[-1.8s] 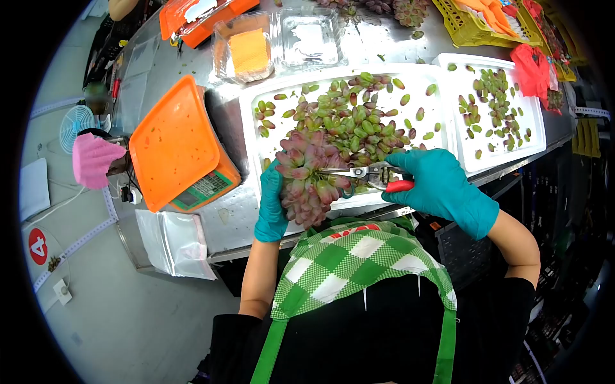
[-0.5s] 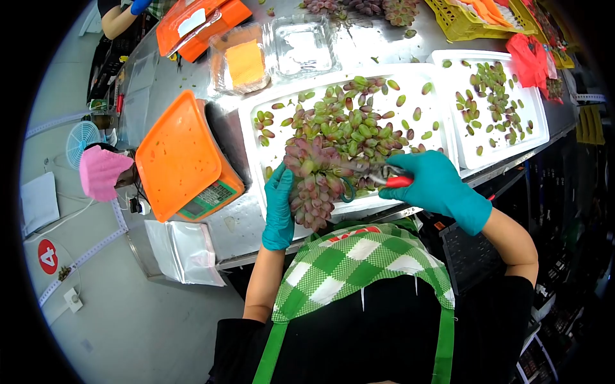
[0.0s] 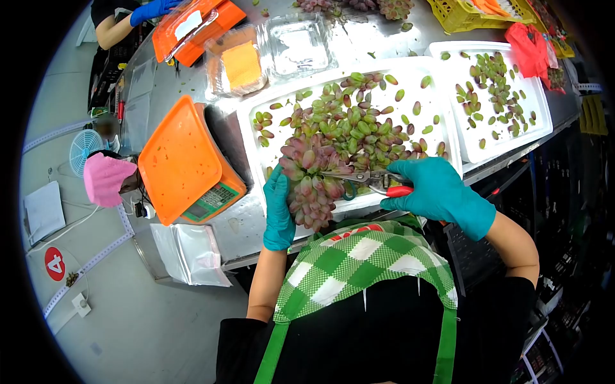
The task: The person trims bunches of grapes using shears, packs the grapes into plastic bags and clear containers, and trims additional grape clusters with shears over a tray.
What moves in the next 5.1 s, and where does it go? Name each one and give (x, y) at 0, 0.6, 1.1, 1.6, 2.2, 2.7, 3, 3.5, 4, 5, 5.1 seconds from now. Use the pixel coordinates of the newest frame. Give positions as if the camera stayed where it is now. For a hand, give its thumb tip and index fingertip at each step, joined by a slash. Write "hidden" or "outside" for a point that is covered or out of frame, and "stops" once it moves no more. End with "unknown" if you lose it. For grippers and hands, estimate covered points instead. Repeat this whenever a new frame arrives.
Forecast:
red-handled pruning shears: (375, 180) (362, 182) (369, 183) (367, 186) (377, 187) (380, 178) (380, 180) (375, 178) (374, 185) (365, 183) (365, 183)
left hand: (282, 174)/(292, 159) (291, 176)/(281, 156) (288, 179)/(284, 161) (295, 185)/(282, 159) (296, 184)/(288, 158) (291, 180)/(288, 160) (296, 182)/(290, 159) (293, 180)/(293, 161) (298, 187)/(290, 160) (284, 185)/(293, 167) (285, 186)/(294, 168)
right hand: (388, 208)/(393, 168) (371, 209)/(380, 173) (380, 209)/(389, 173) (377, 213)/(389, 177) (391, 214)/(395, 173) (398, 202)/(396, 161) (398, 200)/(398, 163) (389, 199)/(392, 166) (389, 213)/(393, 170) (385, 206)/(384, 165) (386, 205)/(384, 165)

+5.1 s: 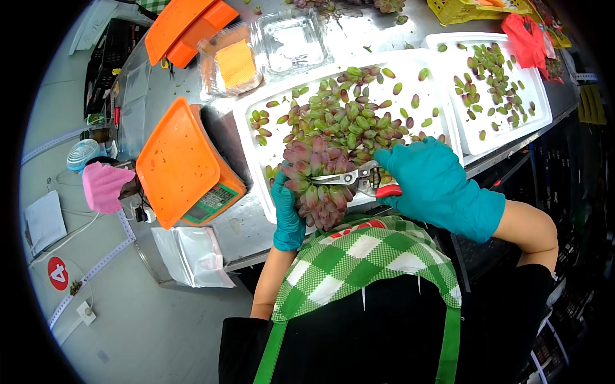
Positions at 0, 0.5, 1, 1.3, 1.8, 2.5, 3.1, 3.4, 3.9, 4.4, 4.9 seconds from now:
purple-green grape bunch: (318, 180) (314, 173) (297, 157) (278, 168) (256, 188) (274, 184) (277, 186) (282, 184) (283, 186) (292, 190) (275, 191)
red-handled pruning shears: (365, 179) (398, 125) (403, 110) stops
yellow-handled scissors: hidden hidden (313, 208) (314, 191) (316, 173) (333, 195) (339, 196) (342, 194) (322, 172) (281, 169) (331, 173)
left hand: (284, 185)/(292, 166) (274, 172)/(305, 152) (268, 173)/(279, 149) (233, 197)/(257, 152) (243, 195)/(243, 174) (258, 197)/(256, 173) (251, 189)/(255, 165) (253, 188)/(260, 164) (256, 182)/(272, 154) (271, 178)/(281, 156) (244, 181)/(268, 151)
right hand: (388, 201)/(384, 160) (395, 154)/(406, 116) (333, 163)/(329, 124) (315, 144)/(293, 140) (323, 189)/(322, 150) (327, 211)/(330, 190) (333, 211)/(340, 185) (339, 203)/(335, 176) (332, 189)/(313, 153) (285, 173)/(274, 149) (346, 173)/(309, 149)

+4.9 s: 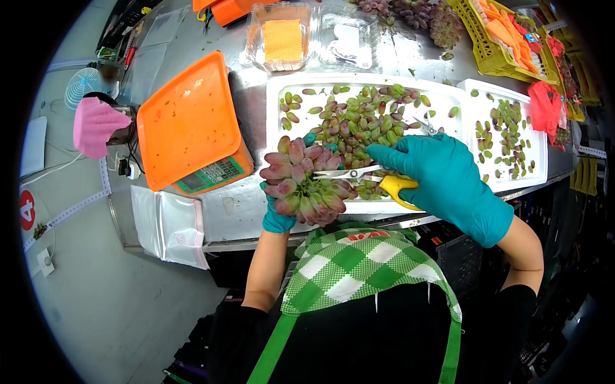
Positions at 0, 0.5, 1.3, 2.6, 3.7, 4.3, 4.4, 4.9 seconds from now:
purple-green grape bunch: (307, 180) (317, 184) (318, 181) (337, 177) (340, 176) (341, 180) (341, 181) (348, 178)
yellow-handled scissors: (384, 179) (367, 168) (401, 175) (363, 158) (383, 162) (380, 154) (381, 154) (393, 161)
left hand: (276, 161)/(310, 138) (288, 154)/(328, 151) (298, 164)/(323, 142) (318, 167)/(338, 149) (308, 166)/(325, 149) (318, 170)/(329, 153) (319, 169)/(330, 155) (316, 163)/(338, 152)
right hand: (397, 183)/(374, 150) (402, 172)/(375, 149) (420, 177)/(405, 156) (352, 176)/(369, 144) (415, 165)/(393, 139) (417, 172)/(405, 159) (416, 171)/(404, 157) (416, 160)/(406, 146)

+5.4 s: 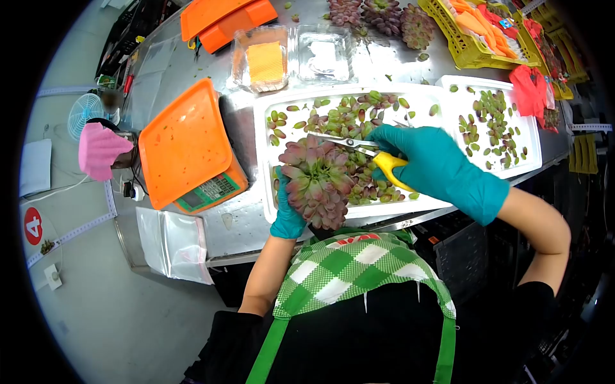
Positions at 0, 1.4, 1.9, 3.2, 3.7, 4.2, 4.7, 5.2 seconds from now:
purple-green grape bunch: (317, 180) (298, 158) (307, 159) (310, 164) (310, 164) (315, 165) (315, 165) (319, 168)
yellow-handled scissors: (379, 156) (376, 163) (355, 155) (354, 160) (382, 161) (370, 168) (365, 168) (381, 160)
left hand: (290, 161)/(316, 143) (278, 171)/(290, 157) (293, 174)/(298, 170) (291, 181)/(302, 166) (287, 180)/(300, 167) (297, 182)/(303, 171) (302, 182)/(303, 170) (294, 178)/(306, 170)
right hand: (382, 164)/(379, 142) (390, 167)/(373, 134) (390, 136)/(399, 135) (390, 157)/(384, 144) (391, 174)/(390, 156) (395, 167)/(394, 158) (385, 174)/(390, 165) (383, 166)/(386, 153)

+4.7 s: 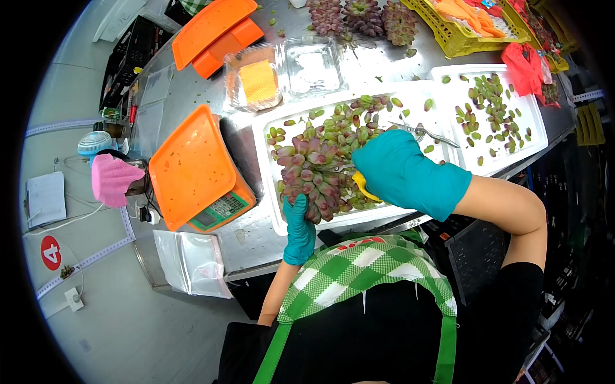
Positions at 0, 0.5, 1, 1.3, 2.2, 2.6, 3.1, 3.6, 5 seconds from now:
yellow-handled scissors: (357, 174) (369, 164) (367, 168) (366, 171) (381, 169) (376, 190) (375, 195) (373, 190) (362, 182)
left hand: (300, 194)/(301, 182) (292, 191)/(304, 182) (300, 193)/(310, 181) (302, 193)/(312, 178) (302, 192)/(310, 180) (305, 196)/(308, 185) (303, 200)/(303, 190) (309, 204)/(304, 188) (315, 195)/(305, 179)
right hand: (376, 177)/(380, 168) (372, 169)/(374, 156) (380, 176)/(381, 163) (379, 177)/(380, 165) (377, 176)/(380, 159) (371, 207)/(382, 185) (372, 209)/(382, 191) (370, 206)/(379, 187) (371, 196)/(378, 181)

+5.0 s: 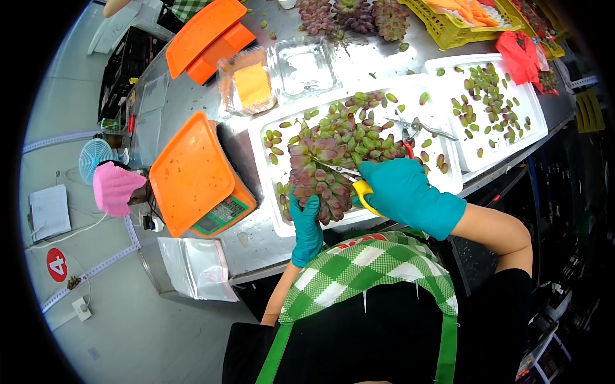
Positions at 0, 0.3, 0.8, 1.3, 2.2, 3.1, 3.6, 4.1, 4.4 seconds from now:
yellow-handled scissors: (358, 180) (357, 176) (378, 171) (381, 178) (378, 167) (416, 192) (415, 194) (408, 192) (419, 192)
left hand: (312, 196)/(302, 180) (318, 195)/(299, 180) (317, 199)/(305, 182) (323, 209)/(298, 183) (312, 204)/(302, 183) (302, 201)/(315, 189) (302, 184)/(316, 173) (300, 184)/(314, 172) (299, 206)/(311, 187)
right hand: (367, 194)/(374, 178) (382, 175)/(381, 168) (380, 180)/(384, 164) (384, 183)/(394, 173) (376, 183)/(378, 161) (406, 208)/(412, 188) (407, 211)/(411, 189) (399, 206)/(404, 186) (403, 212)/(402, 160)

